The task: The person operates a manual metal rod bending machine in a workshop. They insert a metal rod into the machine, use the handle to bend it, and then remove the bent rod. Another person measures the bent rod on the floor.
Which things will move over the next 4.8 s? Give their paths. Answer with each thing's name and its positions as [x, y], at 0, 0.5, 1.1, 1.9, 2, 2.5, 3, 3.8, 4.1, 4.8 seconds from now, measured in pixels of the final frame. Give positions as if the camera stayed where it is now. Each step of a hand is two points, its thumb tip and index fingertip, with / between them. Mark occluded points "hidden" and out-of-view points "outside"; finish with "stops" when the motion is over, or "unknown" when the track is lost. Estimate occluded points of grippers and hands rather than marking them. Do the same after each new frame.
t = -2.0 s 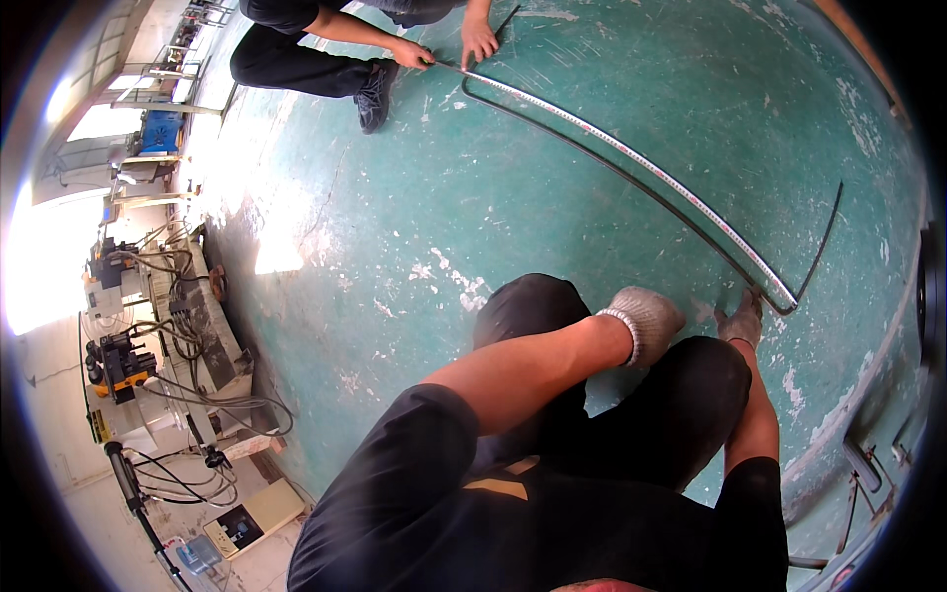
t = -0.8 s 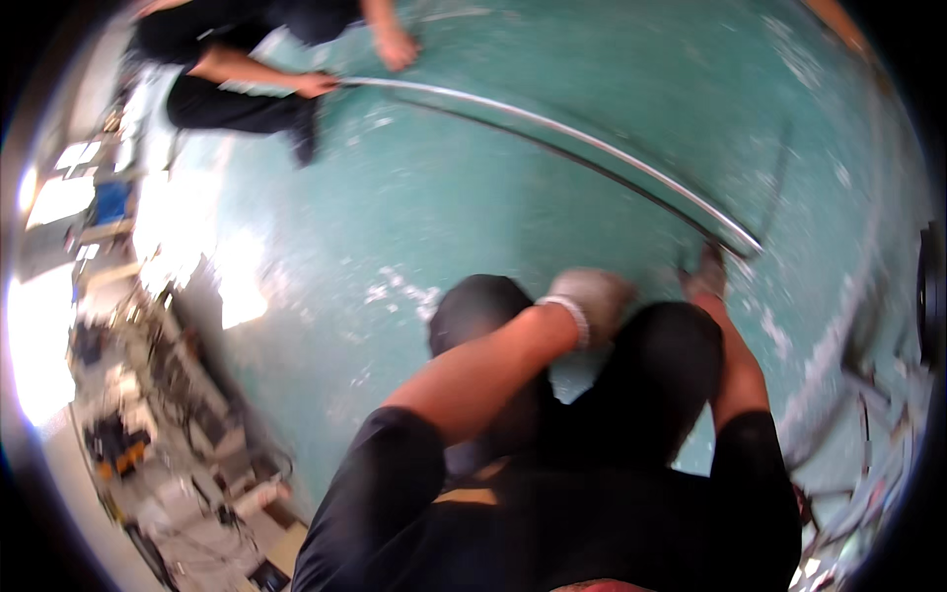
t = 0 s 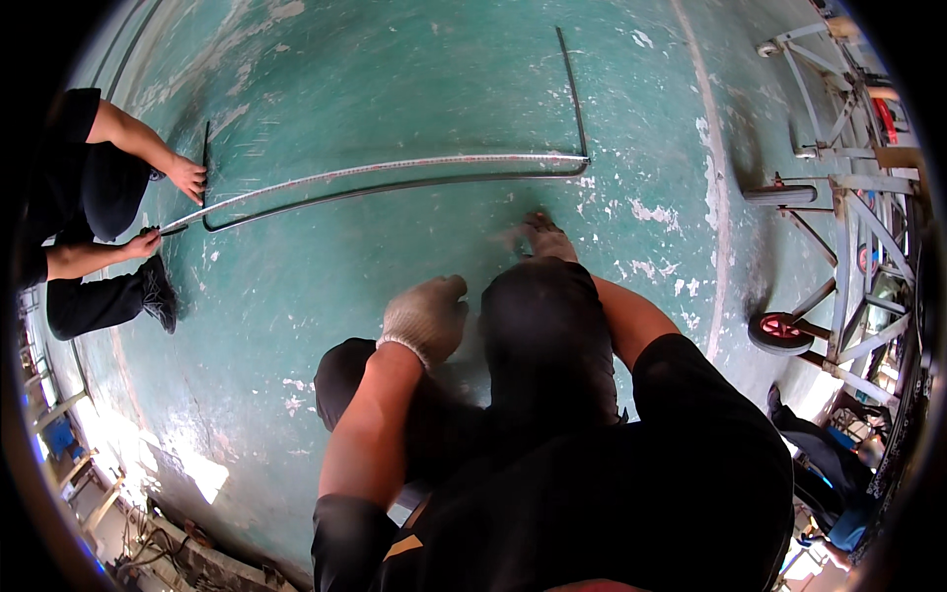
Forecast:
right hand: [525, 252]/[521, 225] [528, 249]/[521, 223] [526, 252]/[520, 224] [521, 220]/[533, 185] [521, 220]/[533, 181] [527, 220]/[537, 172] unknown

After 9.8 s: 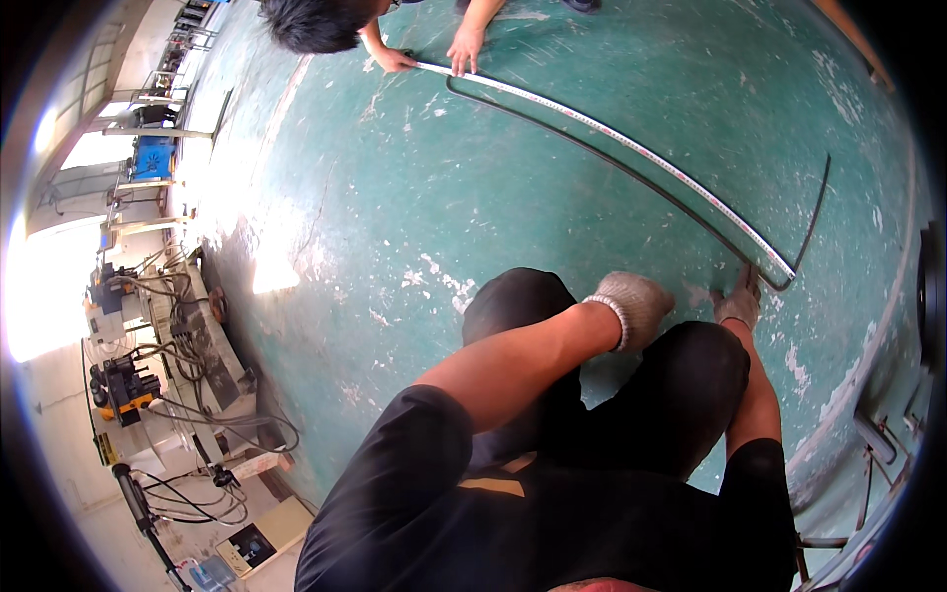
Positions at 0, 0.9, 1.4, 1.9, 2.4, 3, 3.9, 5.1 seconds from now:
left hand: [648, 321]/[651, 313] [643, 320]/[650, 310] [550, 441]/[563, 421] [328, 573]/[339, 560] [311, 582]/[319, 574] [274, 577]/[278, 573] [231, 512]/[231, 507] [207, 525]/[209, 522]
right hand: [720, 294]/[750, 260] [719, 291]/[750, 256] [688, 317]/[697, 301] [343, 452]/[354, 421] [212, 520]/[214, 509] [173, 559]/[164, 566] [180, 565]/[165, 564] [141, 511]/[137, 509]

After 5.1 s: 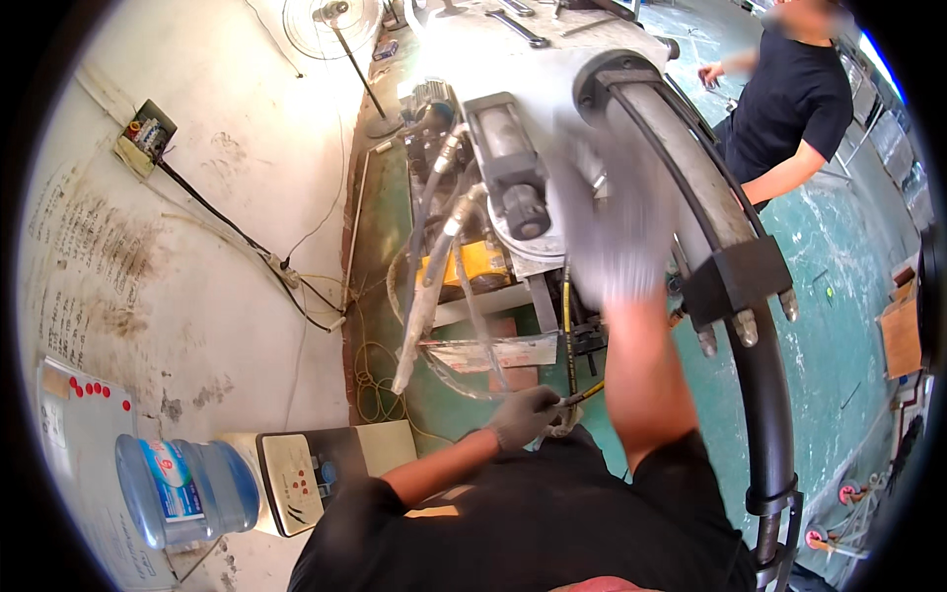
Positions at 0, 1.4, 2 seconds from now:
black hex key: [589, 27] [512, 296] [515, 283]
left hand: [557, 409]/[559, 403] [400, 328]/[405, 326] [410, 325]/[415, 325]
right hand: [562, 158]/[576, 127] [524, 326]/[534, 327] [530, 308]/[539, 310]

